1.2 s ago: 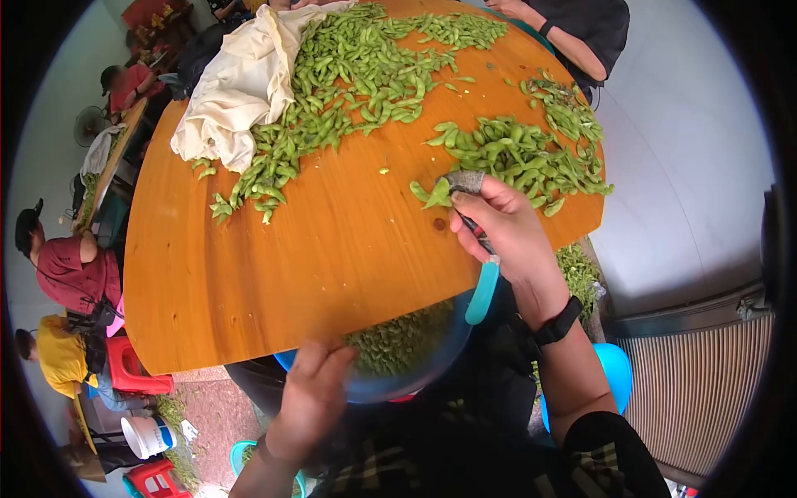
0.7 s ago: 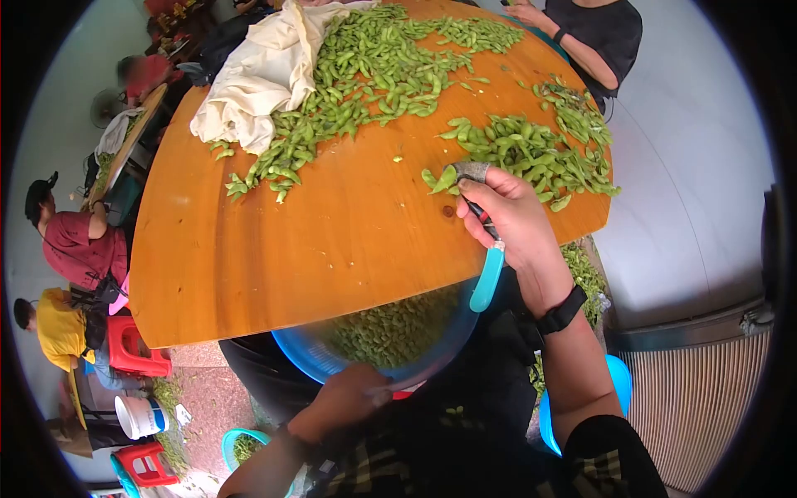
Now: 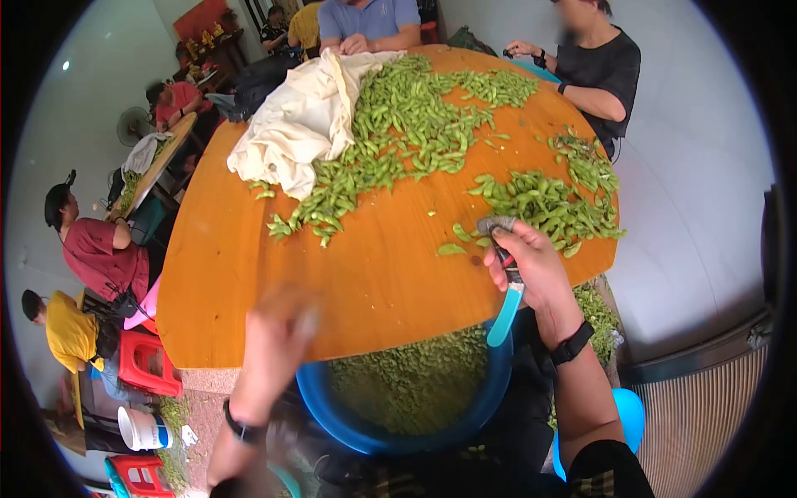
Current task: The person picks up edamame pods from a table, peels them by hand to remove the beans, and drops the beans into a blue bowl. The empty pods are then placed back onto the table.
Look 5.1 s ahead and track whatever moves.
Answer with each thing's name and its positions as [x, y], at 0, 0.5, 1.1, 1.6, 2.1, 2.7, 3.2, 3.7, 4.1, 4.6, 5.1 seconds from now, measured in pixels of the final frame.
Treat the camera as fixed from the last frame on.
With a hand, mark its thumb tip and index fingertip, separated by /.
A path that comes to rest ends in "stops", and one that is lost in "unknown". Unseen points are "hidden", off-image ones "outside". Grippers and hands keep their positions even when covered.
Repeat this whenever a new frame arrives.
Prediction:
small knife with teal handle: [513, 293] [509, 297] [443, 307] [440, 304] [442, 318] [454, 307] [464, 297] [446, 315] [433, 311] [446, 298] [430, 321]
green edamame pod: hidden hidden [392, 235] [388, 237] [391, 244] [456, 214] hidden hidden hidden hidden hidden
left hand: [316, 311]/[314, 303] [325, 241]/[323, 232] [377, 263]/[393, 231] [375, 254]/[384, 231] [380, 265]/[388, 245] [325, 233]/[337, 222] [368, 239]/[378, 224] [378, 256]/[395, 228] [379, 254]/[395, 231] [373, 241]/[389, 228] [378, 242]/[392, 233]
right hand: [498, 232]/[485, 232] [490, 236]/[476, 236] [405, 252]/[401, 267] [402, 246]/[392, 249] [401, 258]/[391, 263] [459, 243]/[459, 243] [417, 239]/[417, 253] [402, 254]/[396, 265] [400, 248]/[398, 258] [408, 238]/[398, 246] [394, 250]/[387, 247]

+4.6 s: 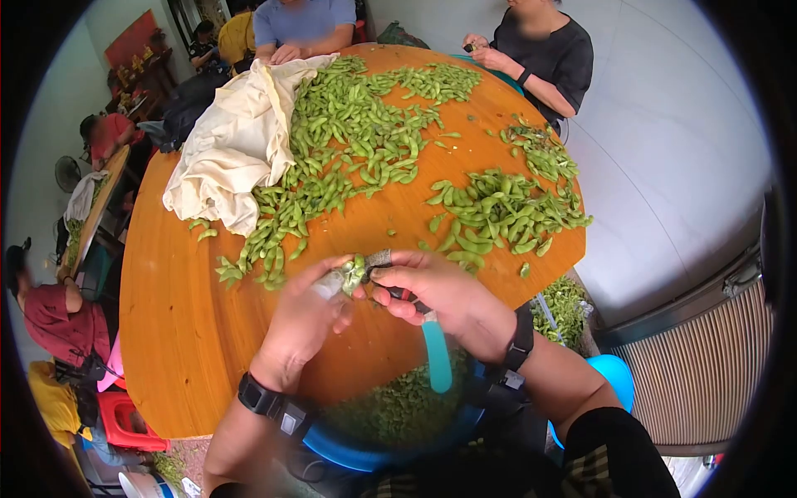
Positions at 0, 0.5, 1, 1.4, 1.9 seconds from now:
small knife with teal handle: [431, 330] [419, 358] [440, 339] [503, 318] [440, 350]
green edamame pod: [355, 271] [348, 272] [377, 260] [429, 209] [429, 209]
left hand: [338, 280]/[353, 261] [343, 280]/[355, 265] [339, 297]/[357, 286] [295, 257]/[293, 248] [366, 295]/[376, 266]
right hand: [378, 273]/[368, 283] [365, 289]/[356, 285] [400, 267]/[385, 262] [463, 249]/[451, 242] [389, 290]/[385, 307]

